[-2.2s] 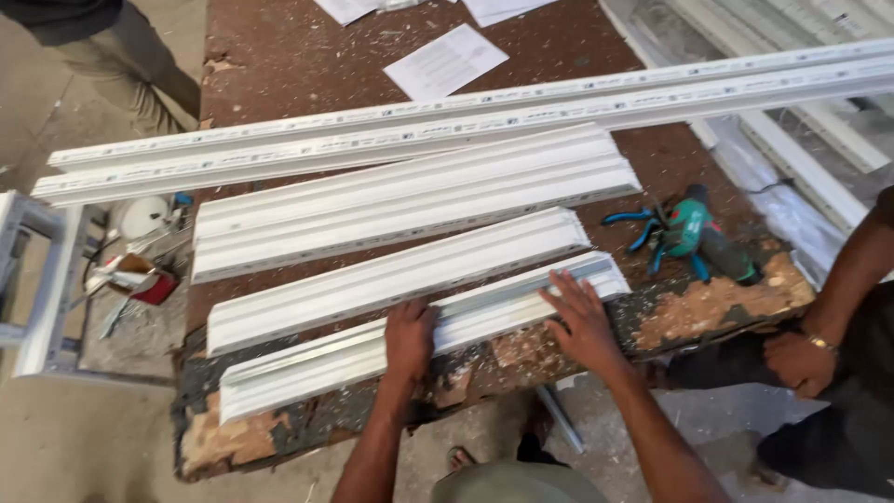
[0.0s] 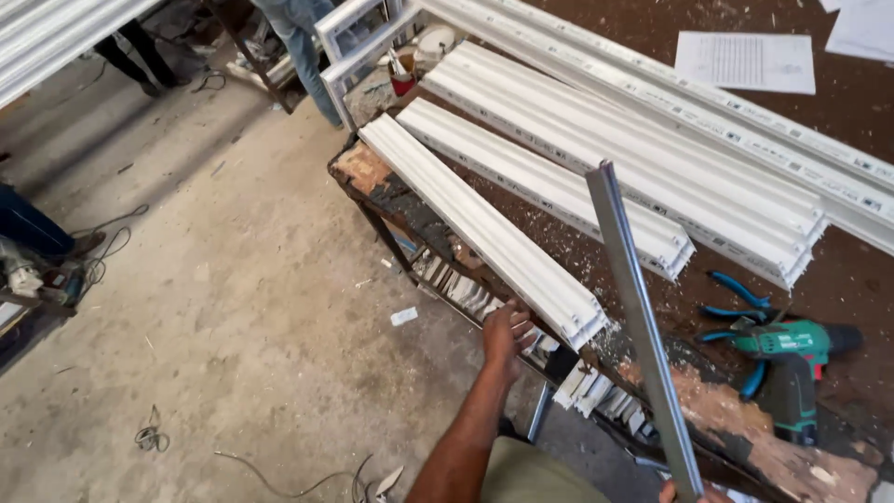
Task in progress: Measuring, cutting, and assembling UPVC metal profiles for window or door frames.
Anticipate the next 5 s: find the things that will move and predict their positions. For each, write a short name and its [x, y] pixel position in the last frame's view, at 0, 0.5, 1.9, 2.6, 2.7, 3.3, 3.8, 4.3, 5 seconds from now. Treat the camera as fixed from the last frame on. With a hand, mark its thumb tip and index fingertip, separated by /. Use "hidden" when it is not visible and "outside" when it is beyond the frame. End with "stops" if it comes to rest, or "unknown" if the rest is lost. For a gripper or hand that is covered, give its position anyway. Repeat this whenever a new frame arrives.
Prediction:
grey steel reinforcement channel: hidden [683, 342] [671, 382] [378, 317] [376, 302] [547, 358] [527, 347] [513, 342] [521, 354]
short white uPVC profile: [475, 224] [471, 225] [480, 206] stops
blue-handled long-nose pliers: [747, 356] [747, 356] [747, 356] [747, 356] [747, 356] [759, 360] [718, 378] [667, 324] [681, 320]
green and black cordless drill: [792, 358] [792, 358] [792, 358] [818, 350] [841, 347] stops
left hand: [519, 312]/[510, 312] [563, 312]/[547, 324] [632, 211]/[592, 137] [435, 327]/[431, 328] [433, 331]/[427, 337] [546, 372]/[536, 378] [526, 362]/[521, 367] [512, 350]/[508, 352] [520, 365]/[508, 369]

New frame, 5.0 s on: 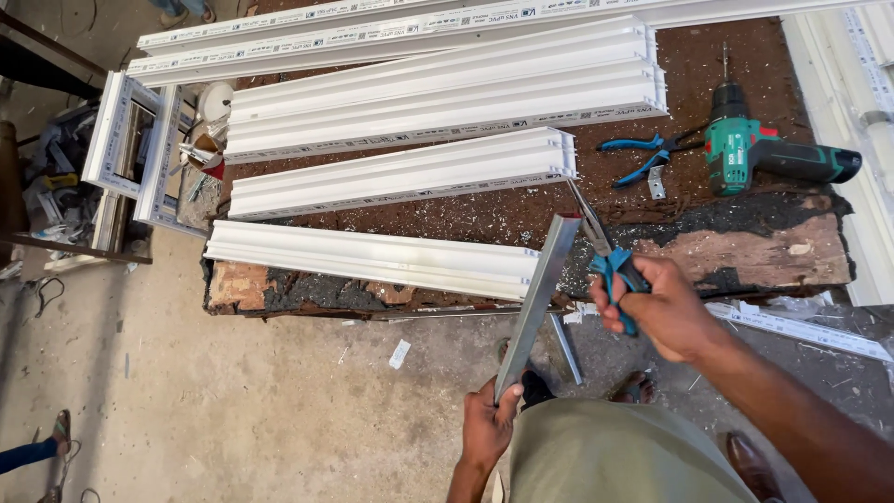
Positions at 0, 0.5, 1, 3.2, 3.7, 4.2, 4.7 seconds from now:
grey steel reinforcement channel: [513, 370] [492, 370] [379, 358] hidden [621, 319] [613, 315] [587, 279]
short white uPVC profile: [374, 258] [374, 258] [374, 258] [372, 289] [396, 277] [402, 265] [402, 256]
blue-handled long-nose pliers: [608, 258] [713, 234] [715, 245] stops
left hand: [519, 383]/[513, 391] [497, 381]/[507, 398] [421, 370]/[454, 345] [498, 319]/[468, 322] [523, 312]/[493, 314] [528, 300]/[512, 295] [527, 281]/[540, 279]
right hand: [617, 303]/[616, 295] [724, 276]/[710, 248] [590, 347]/[589, 282] unknown

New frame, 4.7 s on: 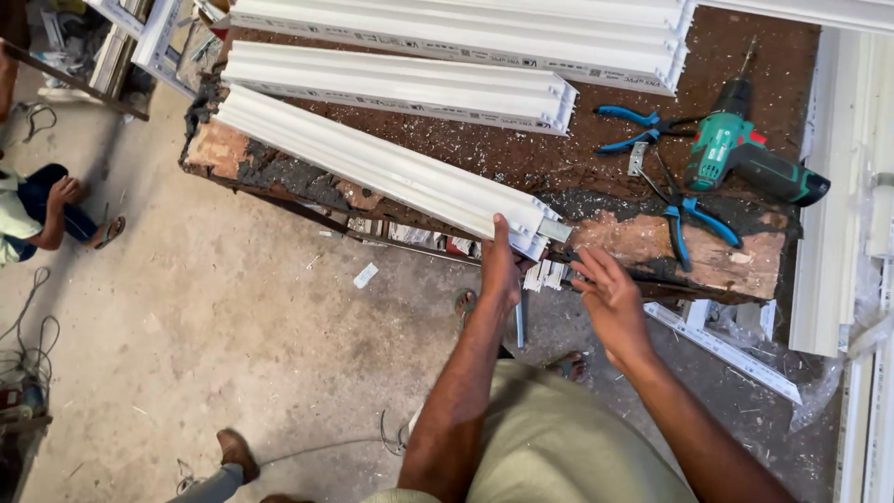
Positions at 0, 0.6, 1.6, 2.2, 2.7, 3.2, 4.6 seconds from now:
grey steel reinforcement channel: [555, 231] [555, 225] [538, 247] [529, 247] [527, 255] hidden hidden
short white uPVC profile: [384, 165] [393, 161] [380, 182] [381, 173] [383, 180] [382, 183] [402, 164]
blue-handled long-nose pliers: [679, 205] [679, 205] [659, 267] [566, 289] [575, 305] [578, 322] [672, 265]
left hand: [497, 219]/[513, 223] [505, 212]/[528, 219] [488, 236]/[484, 230] [481, 238]/[462, 233] [476, 237]/[462, 229] [479, 242]/[465, 235] [164, 429]/[187, 422]
right hand: [584, 293]/[590, 249] [565, 283]/[568, 229] [672, 295]/[653, 281] [591, 314]/[587, 284] [594, 319]/[590, 289] [598, 339]/[594, 306] [594, 303]/[594, 294]

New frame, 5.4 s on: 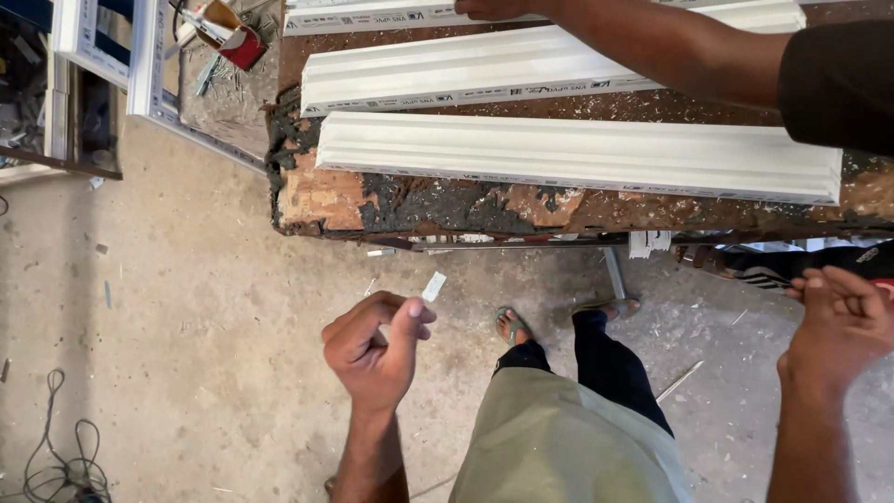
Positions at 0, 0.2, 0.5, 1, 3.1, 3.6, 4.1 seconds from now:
short white uPVC profile: [576, 156] [576, 156] [576, 156] [576, 156] [466, 181] [482, 207] [483, 199]
left hand: [414, 298]/[415, 326] [463, 274]/[453, 298] [426, 266]/[429, 269] [378, 246]/[354, 236] [389, 170]/[376, 156] [375, 206]/[352, 192] [367, 206]/[348, 200]
right hand: [814, 279]/[828, 267] [816, 298]/[822, 297] [773, 252]/[776, 247] [744, 244]/[748, 236] unknown

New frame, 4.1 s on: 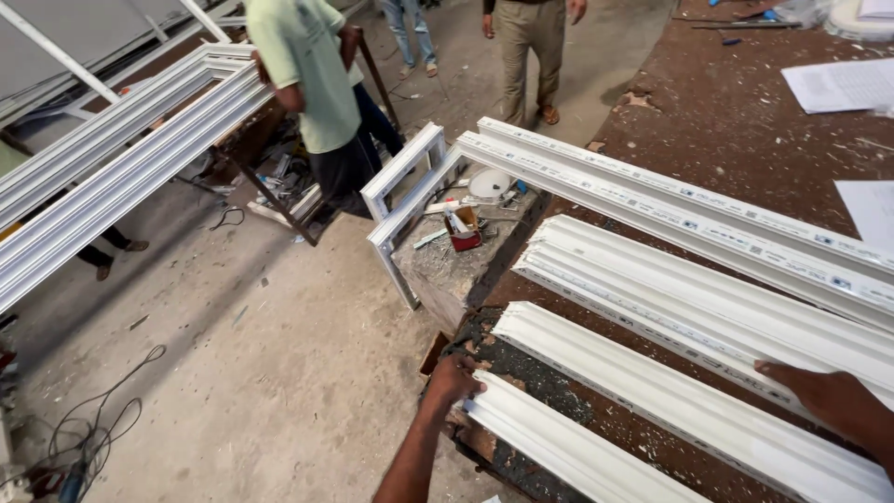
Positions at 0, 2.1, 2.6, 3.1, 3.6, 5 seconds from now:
short white uPVC profile: [594, 464] outside stops
left hand: [484, 385]/[471, 368] outside outside outside outside outside
right hand: [821, 392]/[782, 359] outside outside outside outside outside

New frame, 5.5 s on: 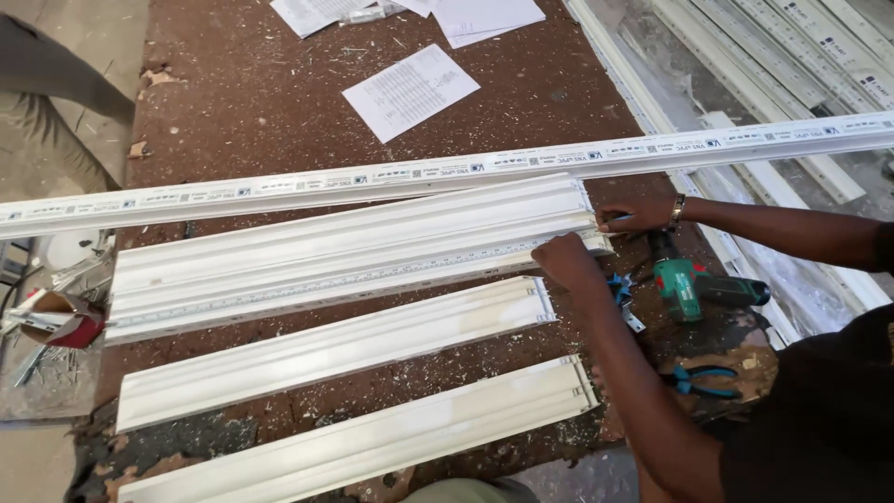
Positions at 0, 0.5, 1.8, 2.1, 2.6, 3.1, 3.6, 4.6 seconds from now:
short white uPVC profile: [370, 442] [390, 441] [382, 427] [383, 437] [388, 431] stops
right hand: [601, 229]/[601, 230] [542, 249]/[540, 242] [578, 357]/[586, 346] [593, 403]/[601, 376] [562, 320]/[552, 309] [416, 321]/[402, 314] [355, 340]/[328, 350] [338, 371]/[324, 367]

